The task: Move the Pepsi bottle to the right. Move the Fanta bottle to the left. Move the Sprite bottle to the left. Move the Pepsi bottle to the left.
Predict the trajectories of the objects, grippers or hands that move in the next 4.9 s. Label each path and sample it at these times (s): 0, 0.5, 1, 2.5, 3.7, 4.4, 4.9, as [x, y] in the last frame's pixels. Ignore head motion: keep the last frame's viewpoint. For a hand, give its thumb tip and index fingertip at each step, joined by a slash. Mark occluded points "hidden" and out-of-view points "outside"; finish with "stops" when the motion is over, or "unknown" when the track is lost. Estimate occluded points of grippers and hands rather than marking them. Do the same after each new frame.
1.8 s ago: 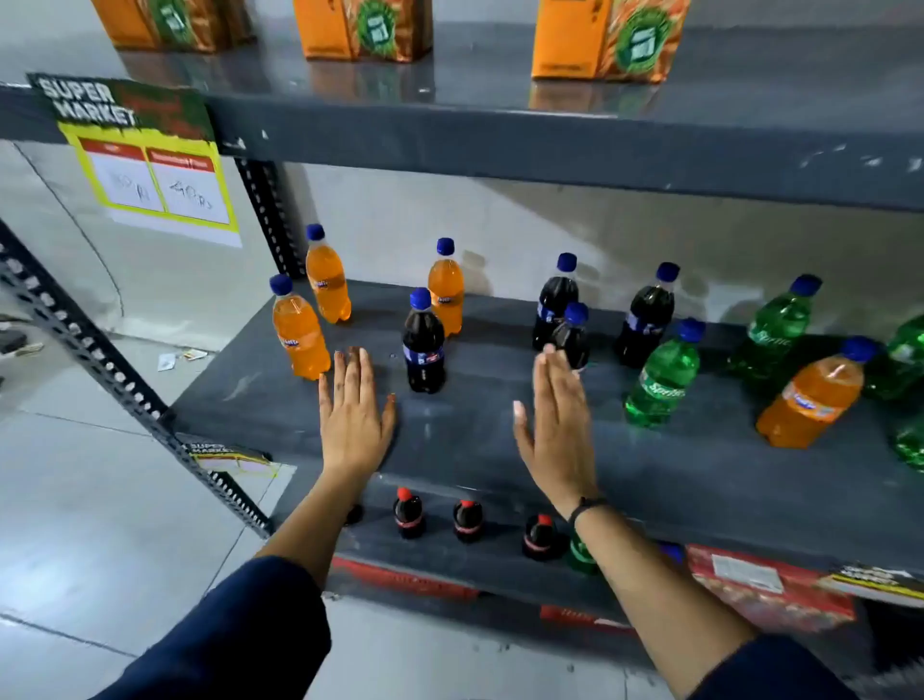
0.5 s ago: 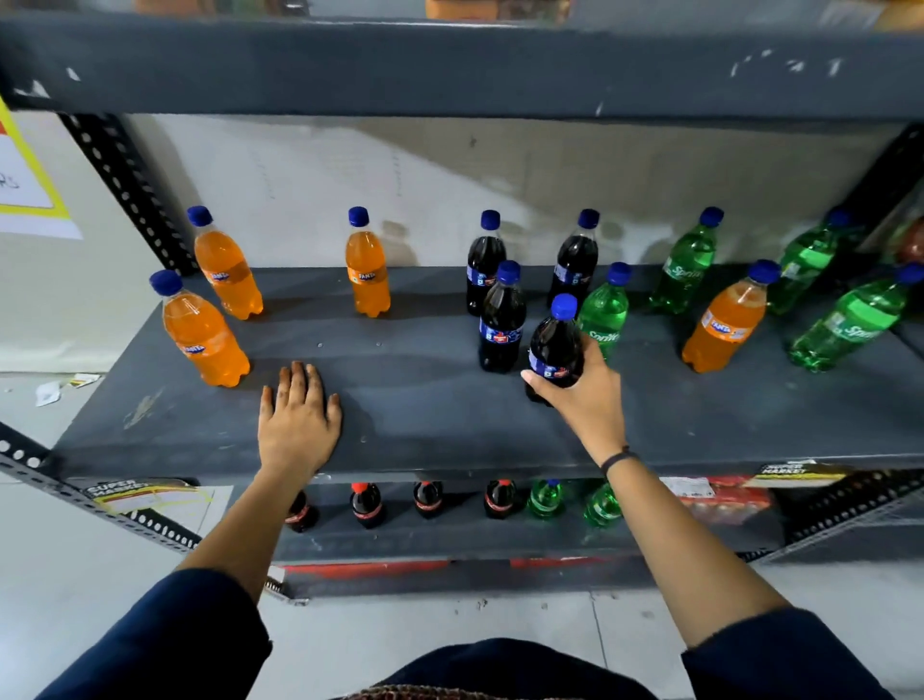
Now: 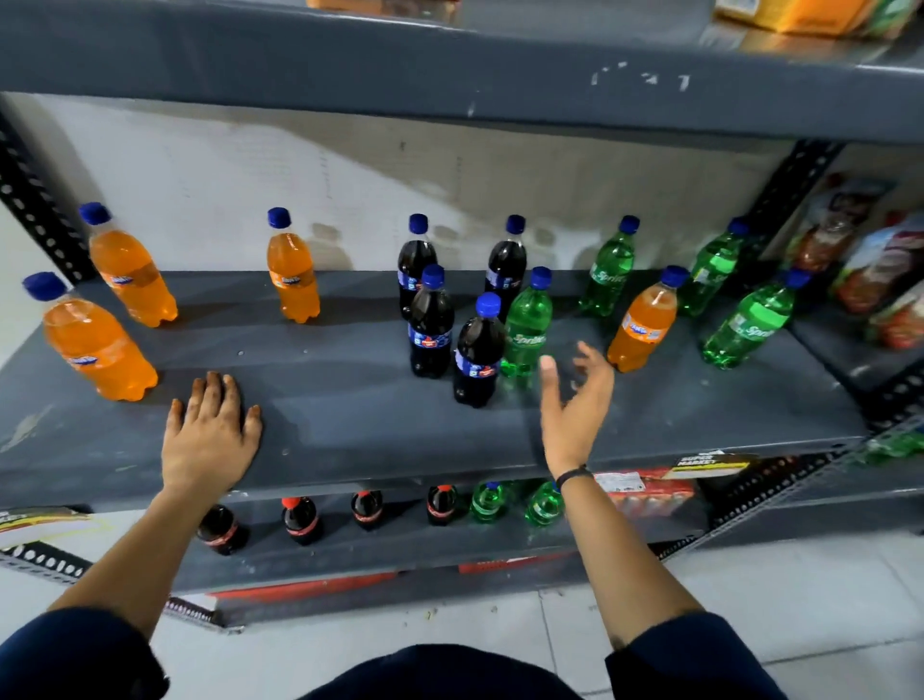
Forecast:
orange Fanta bottle: [645, 323] [649, 317] [530, 410] [269, 342] stops
green Sprite bottle: [527, 326] [527, 326] [527, 326] [527, 326] [623, 321] [655, 324] [655, 324]
left hand: [249, 408]/[222, 378] [251, 410]/[226, 382] [253, 408]/[225, 378] [276, 425]/[269, 402] [400, 389]/[378, 359] stops
right hand: [545, 359]/[576, 346] [611, 339]/[646, 332] [485, 437]/[519, 417] [405, 417]/[410, 403] [593, 349]/[616, 333] [629, 358]/[667, 343] [458, 398]/[482, 352]

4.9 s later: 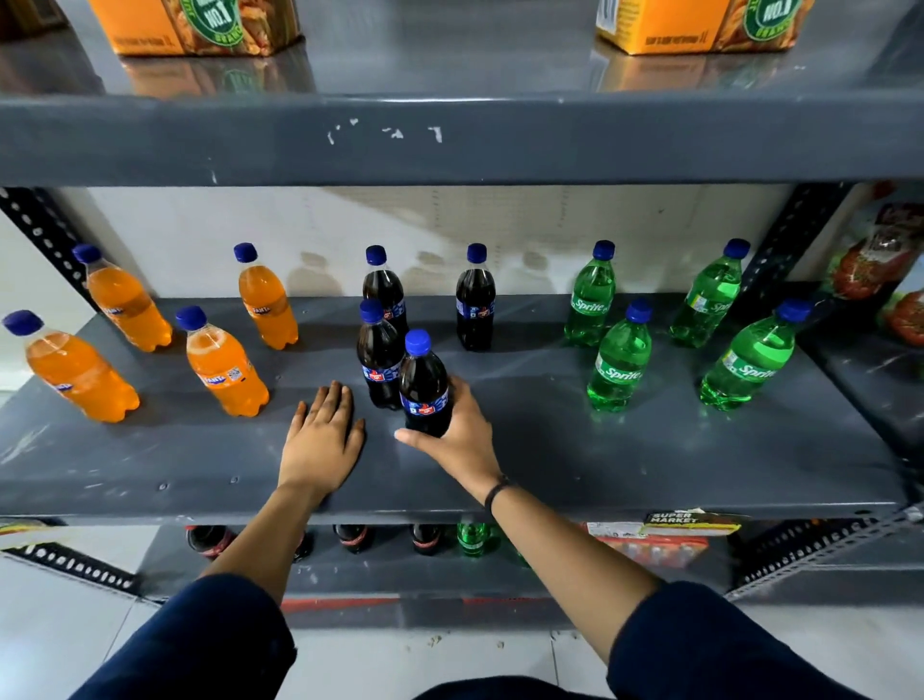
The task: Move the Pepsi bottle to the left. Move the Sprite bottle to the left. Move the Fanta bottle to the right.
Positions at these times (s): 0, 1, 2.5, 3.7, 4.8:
Pepsi bottle: [424, 387] [489, 365] [472, 360] stops
green Sprite bottle: [621, 359] [621, 359] [621, 359] [620, 362] [561, 387]
left hand: [357, 420]/[342, 385] [397, 413]/[357, 370] [613, 433]/[574, 389] [626, 412]/[583, 373] [125, 430]/[73, 417]
right hand: [399, 435]/[433, 385] [469, 406]/[504, 375] [713, 417]/[768, 401] [716, 406]/[768, 377] [207, 426]/[259, 379]

